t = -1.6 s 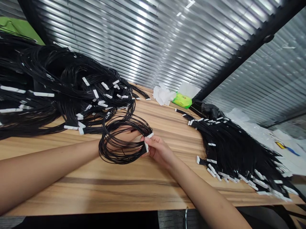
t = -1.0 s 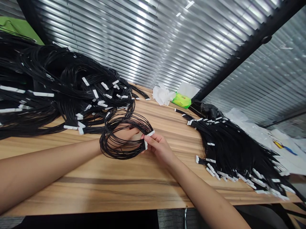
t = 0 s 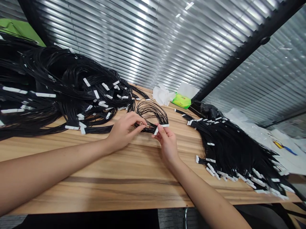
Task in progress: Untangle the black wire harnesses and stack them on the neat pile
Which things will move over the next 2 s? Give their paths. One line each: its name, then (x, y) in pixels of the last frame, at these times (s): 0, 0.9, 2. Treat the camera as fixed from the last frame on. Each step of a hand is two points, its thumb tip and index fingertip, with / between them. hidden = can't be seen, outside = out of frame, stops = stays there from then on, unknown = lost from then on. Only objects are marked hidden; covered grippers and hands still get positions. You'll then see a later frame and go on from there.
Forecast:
left hand: (144, 124)/(144, 124) (146, 130)/(143, 129) (149, 146)/(143, 142)

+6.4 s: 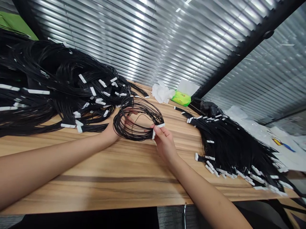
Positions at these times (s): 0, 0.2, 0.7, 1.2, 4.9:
black wire harness with white connectors: (138, 119) (148, 116) (146, 119) (146, 118) (121, 141)
left hand: (130, 107)/(133, 112) (116, 101)/(121, 107) (144, 126)/(143, 126) (145, 128)/(141, 127) unknown
right hand: (156, 127)/(150, 128) (159, 124)/(154, 124) (154, 126)/(149, 126) (153, 125)/(149, 126) (142, 138)/(135, 141)

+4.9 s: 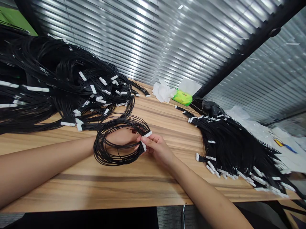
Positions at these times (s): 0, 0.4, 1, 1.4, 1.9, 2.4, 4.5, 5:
black wire harness with white connectors: (121, 141) (141, 117) (153, 114) (148, 115) (148, 116) (151, 113) (135, 139) (128, 139)
right hand: (143, 138)/(136, 140) (156, 123)/(152, 123) (161, 121)/(157, 120) (154, 124)/(150, 124) (153, 125)/(148, 124) (162, 119)/(159, 119) (163, 130)/(158, 136) (153, 133)/(147, 137)

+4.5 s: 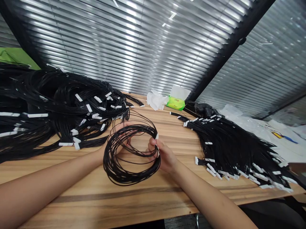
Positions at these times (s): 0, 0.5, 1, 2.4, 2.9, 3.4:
black wire harness with white connectors: (131, 151) (124, 152) (132, 133) (131, 139) (124, 143) (147, 130)
right hand: (156, 139)/(153, 145) (147, 143)/(143, 148) (150, 131)/(146, 133) (142, 120)/(141, 129) (149, 124)/(138, 134) (164, 121)/(162, 117)

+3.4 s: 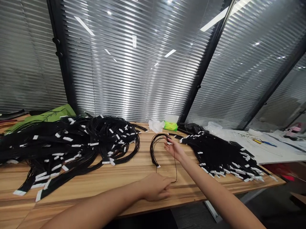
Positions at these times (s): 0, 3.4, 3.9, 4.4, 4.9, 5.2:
black wire harness with white connectors: hidden (193, 137) (197, 129) (193, 140) (199, 144) (187, 146)
left hand: (172, 198)/(178, 185) (188, 135)/(188, 135) (187, 122)/(188, 123) (182, 142)/(180, 146) (186, 140)/(185, 147) (174, 141)/(172, 146)

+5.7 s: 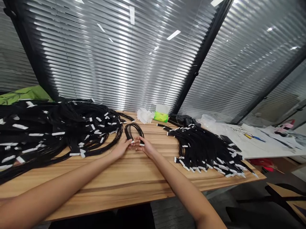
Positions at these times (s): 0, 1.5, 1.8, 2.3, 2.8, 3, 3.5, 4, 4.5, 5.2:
black wire harness with white connectors: (134, 132) (123, 140) (122, 140) (123, 139) (120, 139) (120, 139) (121, 140) (132, 134) (135, 130) (142, 129)
left hand: (134, 138)/(132, 140) (128, 146)/(131, 143) (129, 146)/(136, 143) (130, 148)/(136, 146) (129, 145)/(135, 143) (128, 145)/(136, 143) (130, 150)/(137, 146) (133, 138)/(134, 141) (133, 139)/(131, 143) (128, 136)/(126, 139)
right hand: (140, 134)/(137, 138) (134, 144)/(128, 149) (135, 145)/(128, 151) (136, 145)/(128, 154) (134, 145)/(127, 153) (132, 146)/(128, 154) (132, 149)/(129, 159) (140, 141)/(138, 149) (143, 138)/(142, 148) (147, 136)/(145, 141)

